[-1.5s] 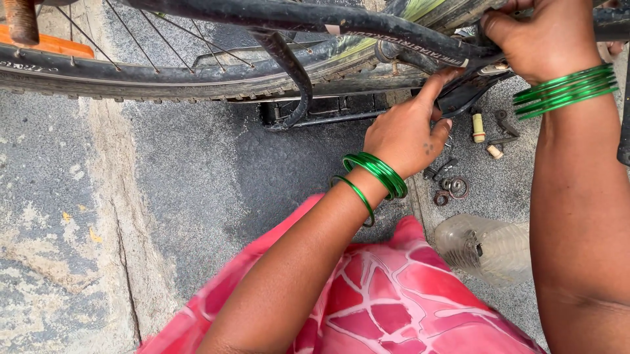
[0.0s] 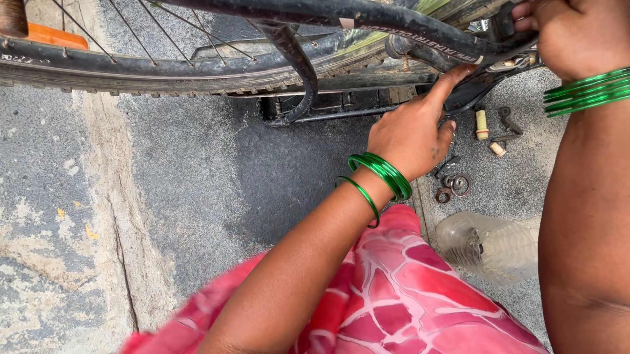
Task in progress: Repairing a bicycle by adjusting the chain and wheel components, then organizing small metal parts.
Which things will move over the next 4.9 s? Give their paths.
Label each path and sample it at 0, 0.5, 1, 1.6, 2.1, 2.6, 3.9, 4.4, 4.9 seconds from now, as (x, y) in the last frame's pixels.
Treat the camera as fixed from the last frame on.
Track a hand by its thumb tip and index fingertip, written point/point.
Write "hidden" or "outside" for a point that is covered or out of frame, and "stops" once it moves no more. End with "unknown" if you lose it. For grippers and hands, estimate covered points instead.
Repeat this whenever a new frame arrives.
left hand: (450, 127)/(467, 60) (449, 130)/(465, 61) (448, 128)/(463, 63) (440, 129)/(461, 65) (417, 127)/(462, 73) (411, 127)/(454, 72) (424, 132)/(470, 77) stops
right hand: outside (511, 13)/(514, 1) (548, 19)/(547, 16) (510, 116)/(507, 112) (472, 136)/(483, 97) (478, 125)/(487, 111) (538, 38)/(535, 25) unknown

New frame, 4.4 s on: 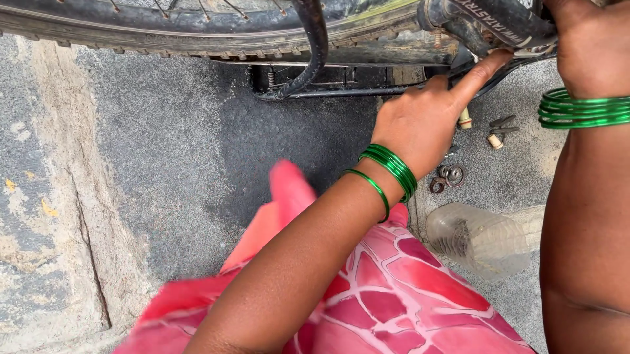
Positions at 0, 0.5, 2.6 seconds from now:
left hand: (441, 108)/(506, 49) (444, 107)/(509, 52) (508, 77)/(487, 56)

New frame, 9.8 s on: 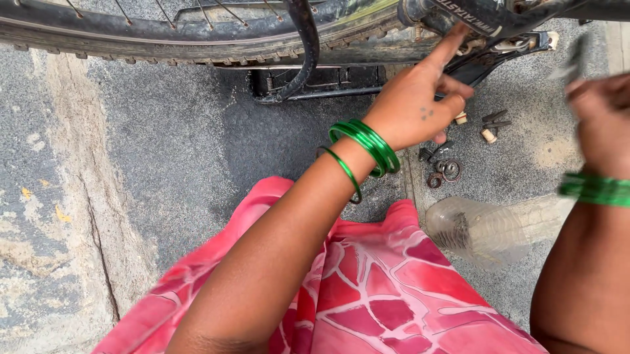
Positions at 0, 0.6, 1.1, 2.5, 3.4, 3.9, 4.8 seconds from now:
small dark metal wrench: (575, 59) (434, 136) (412, 132) (415, 164) (418, 170) stops
left hand: (460, 101)/(464, 19) (437, 103)/(440, 11) (406, 113)/(404, 30) (358, 163)/(349, 107) (335, 175)/(334, 131) (333, 176)/(331, 136) (329, 174)/(328, 138)
right hand: (563, 102)/(571, 104) (415, 141)/(420, 139) (401, 143)/(406, 138) (408, 161)/(400, 155) (375, 238)/(378, 236) (365, 229)/(363, 232) (486, 51)/(487, 60)

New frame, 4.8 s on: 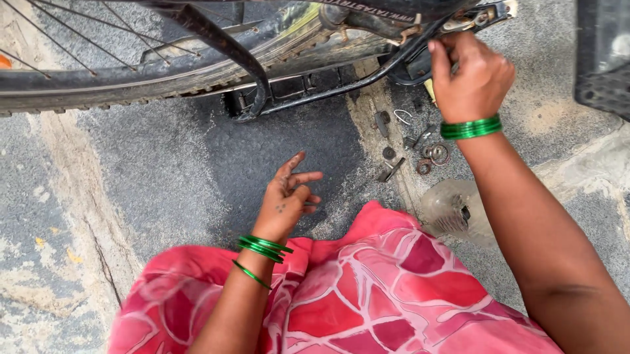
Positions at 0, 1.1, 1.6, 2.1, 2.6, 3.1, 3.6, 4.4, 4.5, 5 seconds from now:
left hand: (305, 189)/(301, 154) (296, 179)/(293, 151) (295, 180)/(292, 151) (296, 178)/(293, 151) (297, 179)/(293, 151) (277, 151)/(260, 125) (255, 59)/(248, 46) (257, 63)/(248, 43) (257, 69)/(243, 41) (264, 82)/(241, 40)
right hand: (439, 47)/(442, 55) (477, 27)/(476, 30) (473, 24)/(475, 26) (478, 26)/(482, 27) (486, 28)/(486, 35) (467, 36)/(465, 50) (474, 64)/(481, 66) (504, 146)/(517, 136) (508, 152)/(523, 143) (485, 173)/(499, 166)

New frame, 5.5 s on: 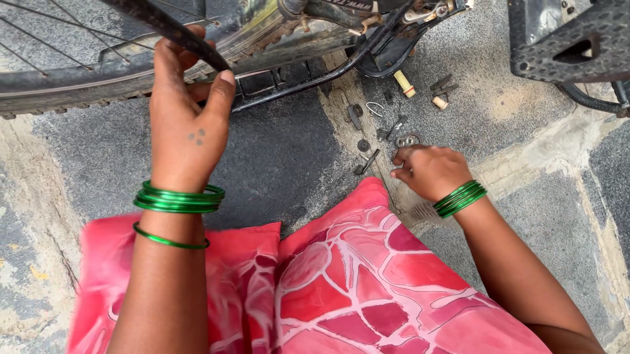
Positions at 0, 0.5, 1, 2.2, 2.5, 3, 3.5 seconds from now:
clear plastic bottle container: (429, 200) (429, 200) (429, 200) (437, 194) (435, 172) (465, 146) (465, 137)
left hand: (225, 76)/(192, 33) (230, 77)/(200, 37) (232, 74)/(199, 37) (226, 71)/(200, 34) (223, 68)/(193, 26) (215, 64)/(185, 19) (209, 55)/(173, 5)
right hand: (393, 173)/(400, 163) (433, 40)/(436, 42) (428, 20)/(432, 15) (462, 195)/(476, 178) (483, 166)/(489, 171) (509, 142)/(508, 145) (394, 151)/(381, 133)

